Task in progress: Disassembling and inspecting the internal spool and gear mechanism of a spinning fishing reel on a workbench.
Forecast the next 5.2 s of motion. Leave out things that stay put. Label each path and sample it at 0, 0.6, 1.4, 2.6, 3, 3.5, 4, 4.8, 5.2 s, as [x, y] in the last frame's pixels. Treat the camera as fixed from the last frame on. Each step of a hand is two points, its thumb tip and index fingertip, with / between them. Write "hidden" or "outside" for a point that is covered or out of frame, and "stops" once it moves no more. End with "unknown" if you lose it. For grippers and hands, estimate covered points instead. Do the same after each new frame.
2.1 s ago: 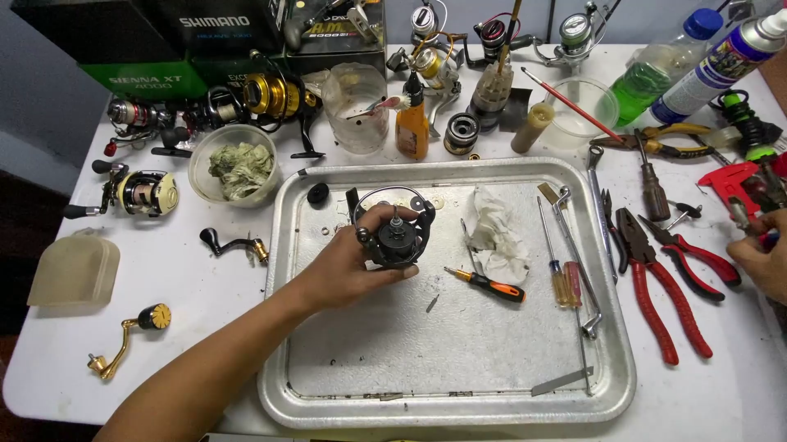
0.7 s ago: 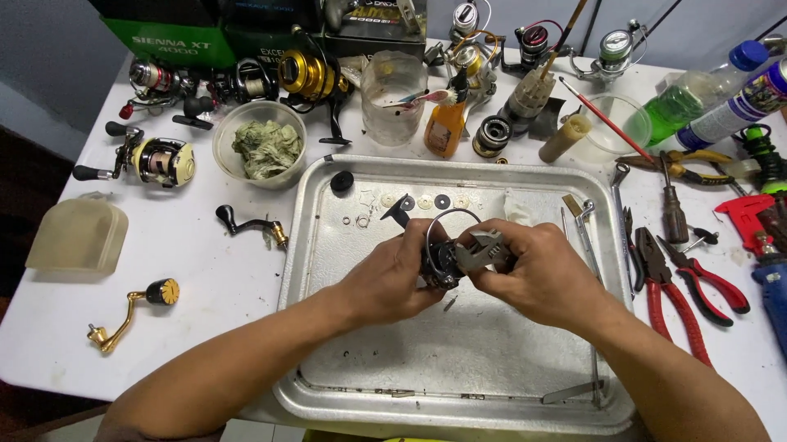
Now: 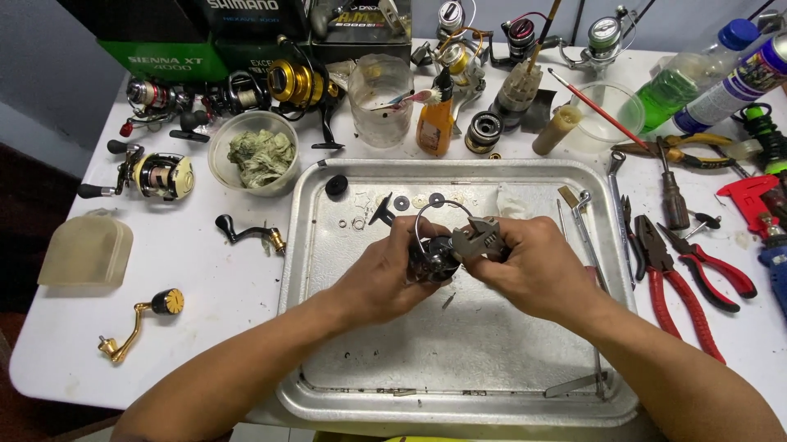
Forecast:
black spinning reel body: [428, 254] [428, 253] [428, 252] [427, 256] [429, 263] [431, 267] [436, 276] [430, 282] [428, 290]
silver adjustable wrench: [494, 248] [482, 252] [483, 251] [509, 305] [506, 302] [502, 302] [505, 307] [504, 308] [510, 313]
left hand: [441, 279]/[431, 238] [434, 279]/[430, 238] [446, 285]/[455, 240] [434, 265]/[448, 235] [436, 268]/[458, 245] [444, 276]/[470, 267] [445, 280]/[470, 270] [448, 277]/[462, 270] [456, 283]/[459, 277]
right hand: [467, 262]/[472, 267] [453, 266]/[454, 249] [456, 250]/[463, 224] [480, 283]/[490, 309] [484, 281]/[470, 302] [488, 295]/[480, 306] [480, 300]/[478, 309] [483, 305]/[475, 316] [482, 321]/[482, 319]

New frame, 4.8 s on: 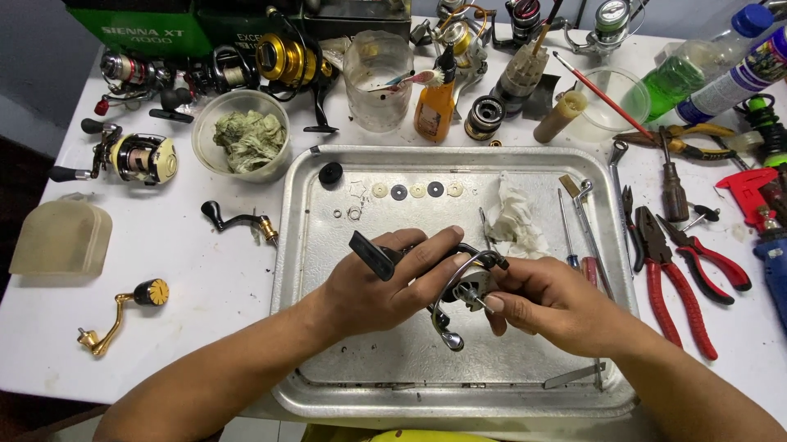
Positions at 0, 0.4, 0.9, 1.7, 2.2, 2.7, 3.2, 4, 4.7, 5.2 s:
left hand: [450, 270]/[467, 264] [459, 277]/[465, 272] [459, 278]/[472, 259] [452, 300]/[466, 252] [455, 294]/[468, 254] [455, 294]/[466, 252] [455, 290]/[455, 255] [445, 269]/[448, 241] [444, 281]/[454, 241] [439, 296]/[463, 257]
right hand: [486, 299]/[477, 310] [486, 315]/[484, 313] [481, 312]/[484, 314] [466, 307]/[462, 313] [466, 304]/[462, 310] [469, 304]/[463, 314] [459, 303]/[459, 315] [457, 298]/[465, 313] [469, 306]/[483, 323] [486, 314]/[482, 315]

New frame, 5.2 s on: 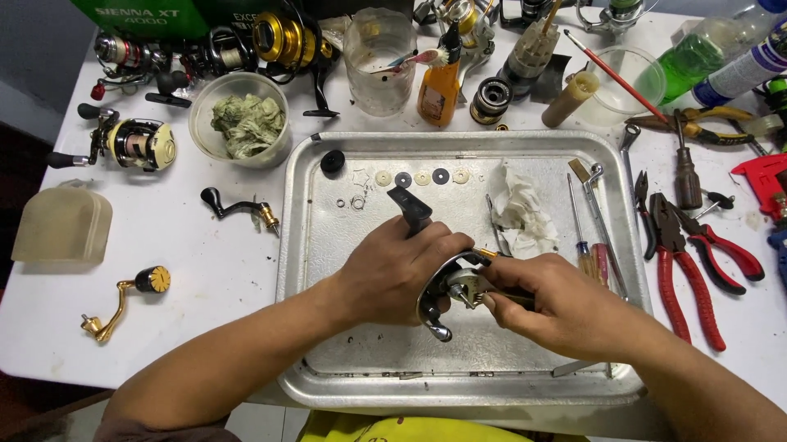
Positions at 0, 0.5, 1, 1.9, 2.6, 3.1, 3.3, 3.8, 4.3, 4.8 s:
black spinning reel body: [433, 277] [413, 239] [428, 236] [448, 269] [452, 262] [453, 247] [451, 242] [446, 243] [434, 242] [435, 245]
silver adjustable wrench: [509, 297] [534, 275] [528, 289] [528, 269] [524, 273] [553, 266] [553, 280] [537, 296] [522, 308] [514, 313]
left hand: [440, 286]/[465, 247] [433, 242]/[437, 200] [448, 270]/[443, 229] [471, 322]/[461, 256] [471, 299]/[467, 263] [469, 290]/[477, 238] [466, 287]/[470, 229] [468, 277]/[473, 231] [455, 259]/[466, 239] [457, 248]/[466, 241]
right hand: [489, 304]/[484, 306] [505, 300]/[514, 258] [491, 309]/[505, 274] [474, 283]/[469, 265] [487, 280]/[479, 252] [534, 274]/[517, 211] [520, 290]/[502, 221] [497, 304]/[514, 285] [490, 284]/[499, 298] [482, 276]/[479, 288]

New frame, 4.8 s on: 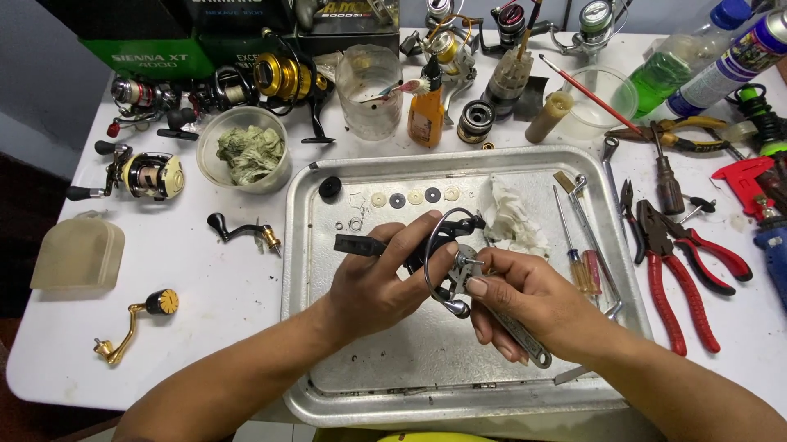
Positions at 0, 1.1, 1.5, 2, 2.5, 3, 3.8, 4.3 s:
black spinning reel body: [423, 255] [428, 258] [423, 274] [425, 278] [426, 277] [431, 267] [429, 253] [434, 259]
silver adjustable wrench: [502, 317] [504, 319] [494, 319] [495, 311] [502, 319] [513, 308] [519, 300] [506, 291]
left hand: [444, 258]/[450, 250] [442, 260]/[450, 257] [444, 276]/[442, 223] [452, 296]/[453, 241] [448, 292]/[456, 235] [453, 300]/[443, 257] [448, 280]/[449, 245] [454, 298]/[455, 251]
right hand: [469, 284]/[469, 296] [471, 287]/[459, 295] [461, 301]/[476, 312] [464, 301]/[463, 317] [474, 297]/[469, 316] [480, 288]/[469, 306] [494, 296]/[495, 305] [485, 302]/[476, 266]

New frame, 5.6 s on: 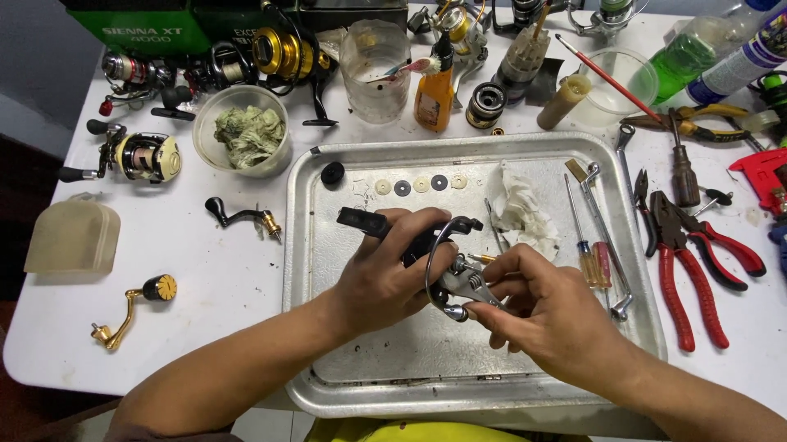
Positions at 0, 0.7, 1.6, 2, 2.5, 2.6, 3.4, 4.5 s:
black spinning reel body: [427, 254] [423, 229] [444, 277] stops
left hand: [448, 263]/[449, 252] [444, 256]/[441, 214] [458, 313]/[467, 275] [457, 304]/[459, 255] [451, 298]/[456, 245] [452, 299]/[456, 246] [449, 303]/[455, 238] [446, 303]/[453, 239]
right hand: [470, 317]/[484, 291] [505, 312]/[498, 293] [463, 300]/[463, 281] [459, 299]/[466, 269] [455, 319]/[462, 276] [454, 319]/[461, 277] [451, 316]/[459, 271] [446, 322]/[458, 274]

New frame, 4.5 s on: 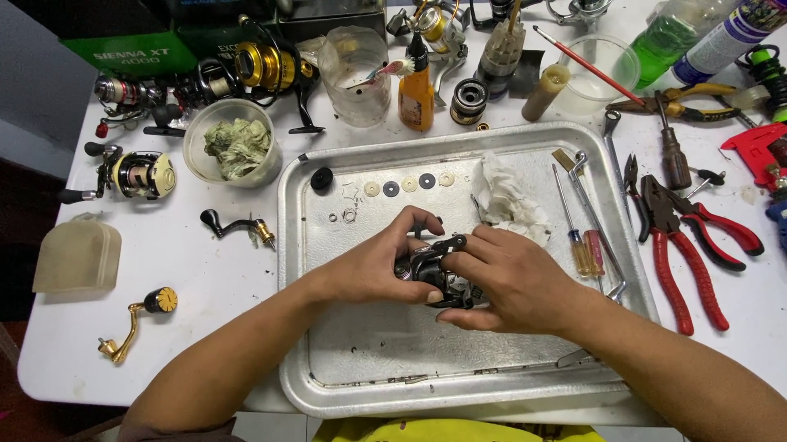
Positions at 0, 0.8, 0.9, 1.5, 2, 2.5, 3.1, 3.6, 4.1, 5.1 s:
black spinning reel body: [435, 269] [435, 271] [435, 272] [433, 265] [435, 270] [437, 276] [434, 265] [444, 253] [452, 257] [446, 255]
left hand: [435, 299]/[440, 235] [436, 300]/[440, 237] [437, 300]/[441, 237] [432, 291]/[436, 229] [439, 311]/[453, 214] [436, 307]/[458, 223] [439, 300]/[455, 239] [445, 298]/[453, 222] [437, 294]/[453, 216] [429, 260]/[468, 233]
right hand: [436, 318]/[447, 270] [448, 285]/[445, 270] [451, 283]/[453, 271] [444, 308]/[455, 245] [452, 300]/[441, 239] [459, 306]/[445, 267] [469, 281]/[441, 267] [472, 254]/[454, 236] [484, 274]/[465, 218] [475, 254]/[457, 201]

